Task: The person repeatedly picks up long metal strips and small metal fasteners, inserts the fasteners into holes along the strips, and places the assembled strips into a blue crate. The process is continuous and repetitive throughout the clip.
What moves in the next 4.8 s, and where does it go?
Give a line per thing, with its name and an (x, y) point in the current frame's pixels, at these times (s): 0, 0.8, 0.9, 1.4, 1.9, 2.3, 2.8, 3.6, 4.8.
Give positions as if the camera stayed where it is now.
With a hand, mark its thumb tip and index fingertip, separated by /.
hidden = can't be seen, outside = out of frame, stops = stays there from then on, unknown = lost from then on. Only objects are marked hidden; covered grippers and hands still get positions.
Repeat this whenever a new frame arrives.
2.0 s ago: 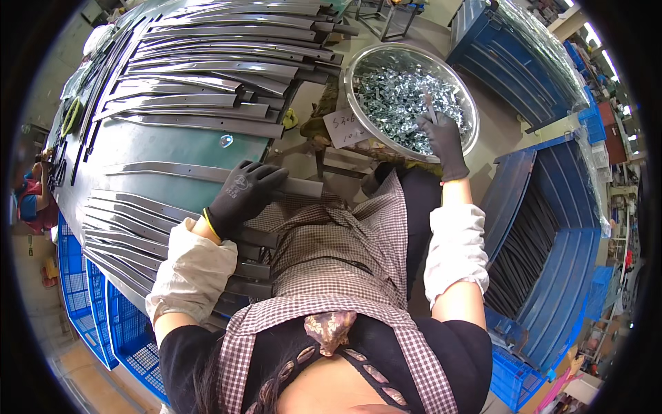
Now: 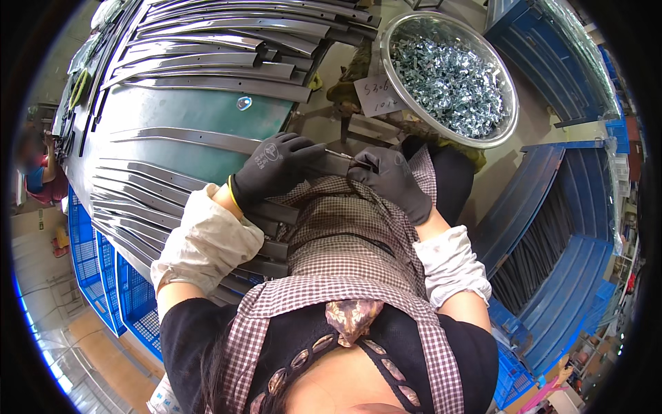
long dark metal strip: (233, 143) (229, 140) (229, 140) (223, 147) (181, 180) stops
long dark metal strip: (209, 84) (209, 84) (209, 84) (209, 84) (209, 84) (200, 82) (216, 125) stops
slim metal hand tool: (354, 159) (373, 176) (371, 177) hidden hidden hidden (463, 109) (349, 197) (345, 152)
small silver fastener: (350, 169) (338, 174) (337, 175) (329, 178) hidden hidden hidden hidden hidden
small silver fastener: hidden hidden hidden hidden hidden hidden (445, 133) (342, 223) (341, 166)
left hand: (311, 174)/(326, 147) (306, 168)/(326, 145) (307, 170)/(325, 146) (312, 180)/(326, 156) (256, 229)/(267, 208) (234, 80)/(233, 51) (301, 167)/(312, 140) (319, 220)/(329, 210) (306, 170)/(318, 143)
right hand: (351, 168)/(356, 163) (386, 185)/(388, 187) (380, 183)/(383, 184) (417, 161)/(422, 159) (452, 115)/(457, 101) (466, 102)/(469, 102) (446, 114)/(441, 108) (344, 229)/(339, 188) (342, 165)/(348, 159)

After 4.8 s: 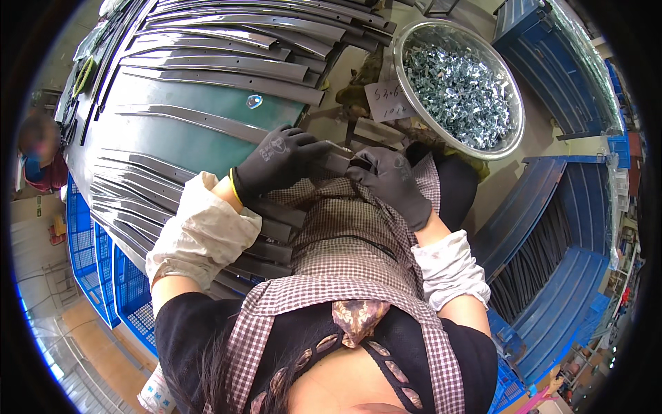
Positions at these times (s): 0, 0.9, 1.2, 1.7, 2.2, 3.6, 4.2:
long dark metal strip: (228, 126) (226, 134) (218, 136) (184, 166) (190, 163) stops
long dark metal strip: (222, 78) (222, 78) (222, 78) (222, 78) (215, 87) (230, 124) (230, 124)
slim metal hand tool: (354, 157) (362, 174) (412, 163) (453, 133) (481, 112) (342, 218) (366, 183)
small silver fastener: hidden hidden hidden hidden hidden (349, 182) (356, 193)
left hand: (314, 173)/(327, 146) (316, 172)/(327, 145) (312, 176)/(325, 148) (210, 143)/(208, 146) (266, 110)/(269, 86) (342, 208)/(352, 195) (333, 199)/(349, 185)
right hand: (350, 170)/(356, 164) (367, 179)/(377, 181) (412, 168)/(418, 167) (460, 124)/(466, 111) (475, 117)/(477, 100) (341, 213)/(348, 162) (352, 204)/(343, 215)

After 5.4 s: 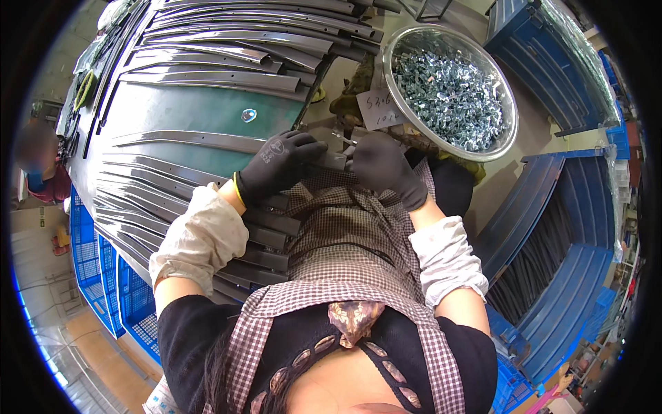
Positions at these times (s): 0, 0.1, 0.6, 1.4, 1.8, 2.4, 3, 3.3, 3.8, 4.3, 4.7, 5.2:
long dark metal strip: (228, 141) (227, 141) (230, 143) (203, 183) (180, 176) (180, 176) (180, 176) (180, 176) (180, 176) (180, 176) hidden hidden
long dark metal strip: (212, 85) (212, 85) (212, 85) (212, 85) (212, 85) (225, 116) (233, 133) (233, 133) (235, 132) (237, 133) (215, 137) (131, 3)
slim metal hand tool: (350, 142) (349, 140) (366, 174) hidden hidden (463, 118) (379, 177) (363, 190) (406, 172) (439, 176) (427, 178) (428, 179)
small silver fastener: hidden hidden hidden hidden hidden hidden (354, 205) (348, 218) (387, 182) hidden hidden hidden
left hand: (315, 169)/(324, 149) (313, 167)/(323, 148) (309, 166)/(323, 146) (308, 219)/(331, 189) (261, 145)/(268, 120) (282, 140)/(281, 127) (336, 219)/(341, 199) (333, 227)/(343, 212) (288, 151)/(297, 122) (291, 148)/(298, 122) (201, 144)/(208, 131) (97, 70)/(96, 48)
right hand: (347, 165)/(346, 153) (345, 164)/(345, 154) (373, 182)/(371, 177) (449, 126)/(460, 113) (447, 124)/(451, 119) (451, 114)/(457, 117) (362, 206)/(361, 201) (350, 217)/(351, 202) (391, 197)/(390, 175) (432, 187)/(448, 165) (425, 190)/(440, 168) (427, 190)/(443, 169)

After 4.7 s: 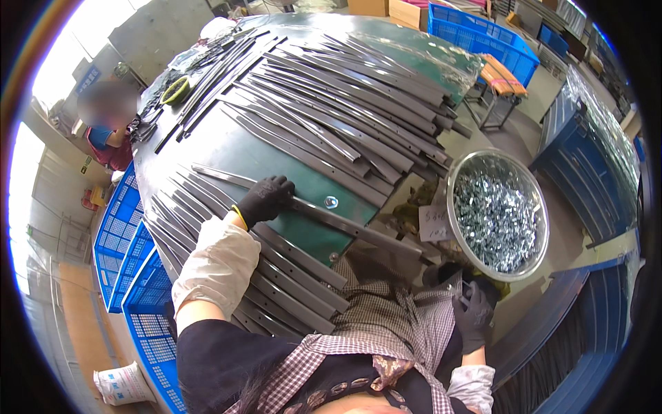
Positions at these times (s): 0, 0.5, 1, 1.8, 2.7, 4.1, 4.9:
long dark metal strip: (295, 203) (251, 39) hidden hidden hidden hidden hidden
long dark metal strip: (300, 155) (300, 155) (300, 155) (321, 201) (324, 219) (281, 213) (272, 214)
long dark metal strip: hidden hidden hidden (309, 157) (309, 157) (309, 157) (313, 191)
slim metal hand tool: (459, 289) (460, 289) (460, 289) (463, 290) (413, 265) hidden (503, 235)
small silver fastener: hidden hidden hidden (456, 283) (410, 272) hidden hidden
left hand: (280, 203)/(290, 195) (205, 86)/(211, 64) (291, 145)/(304, 127) (360, 235)/(376, 223) (376, 268)/(391, 252) (312, 238)/(323, 226) (357, 228)/(366, 214)
right hand: (455, 299)/(473, 282) (456, 299)/(475, 283) (454, 300)/(475, 282) (460, 293)/(477, 279) (407, 277)/(408, 274) (494, 248)/(505, 234) (496, 241)/(495, 238)

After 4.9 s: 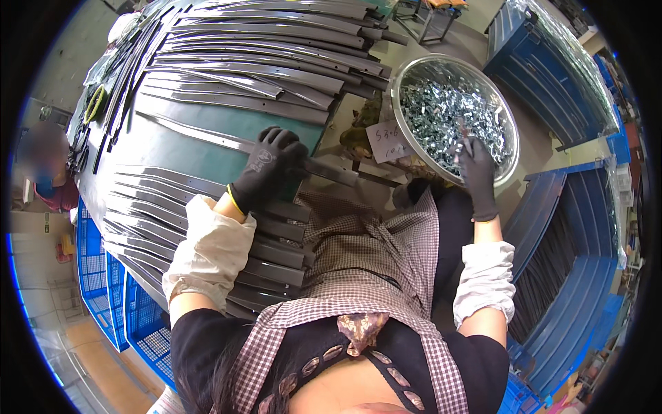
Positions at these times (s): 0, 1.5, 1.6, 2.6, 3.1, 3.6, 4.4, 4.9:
long dark metal strip: (243, 146) (247, 163) (247, 163) (247, 162) (246, 164) (200, 183) stops
long dark metal strip: (233, 101) (233, 101) (233, 101) (233, 101) (233, 101) (233, 101) (239, 140) (239, 153)
slim metal hand tool: (467, 141) (375, 193) (371, 197) (387, 207) (400, 208) hidden hidden (470, 134)
small silver fastener: hidden (375, 206) (371, 208) (359, 205) (353, 204) hidden hidden hidden
left hand: (300, 170)/(304, 152) (330, 197)/(341, 171) (330, 198)/(341, 172) (330, 197)/(342, 176) (329, 200)/(340, 181) (283, 268)/(294, 244) (278, 154)/(277, 141) (283, 170)/(282, 157)
right hand: (460, 148)/(458, 145) (378, 204)/(383, 183) (377, 204)/(380, 184) (390, 212)/(394, 211) (407, 212)/(413, 212) (454, 143)/(463, 126) (463, 135)/(465, 130) (456, 128)/(459, 138)

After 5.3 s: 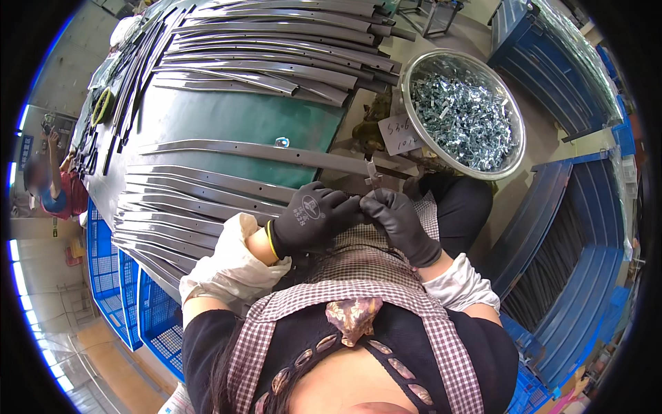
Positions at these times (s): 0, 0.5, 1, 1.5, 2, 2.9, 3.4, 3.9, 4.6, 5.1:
long dark metal strip: (253, 150) (253, 150) (253, 150) (260, 155) (262, 155) (246, 164) (225, 183) stops
long dark metal strip: hidden hidden hidden (243, 88) (243, 88) (243, 88) (243, 88) (241, 87) (266, 148) (270, 149)
slim metal hand tool: (373, 178) (372, 202) (375, 195) (368, 186) (393, 185) hidden hidden hidden (477, 139) (443, 182)
small silver fastener: (361, 202) (366, 224) (367, 209) (368, 194) (365, 195) (357, 196) hidden hidden hidden hidden
small silver fastener: hidden hidden hidden hidden hidden hidden hidden hidden (464, 143) (421, 180)
left hand: (347, 229)/(357, 203) (348, 229)/(364, 217) (348, 204)/(357, 182) (340, 188)/(350, 168) (340, 187)/(352, 162) (339, 202)/(361, 175) (305, 199)/(313, 177) (297, 96)/(298, 69) (321, 171)/(328, 152) (318, 168)/(323, 151)
right hand: (367, 199)/(362, 203) (369, 234)/(365, 197) (375, 215)/(375, 190) (374, 188)/(372, 173) (394, 193)/(394, 190) (443, 169)/(447, 166) (458, 143)/(464, 132) (470, 138)/(471, 133) (464, 143)/(467, 125) (425, 193)/(425, 184)

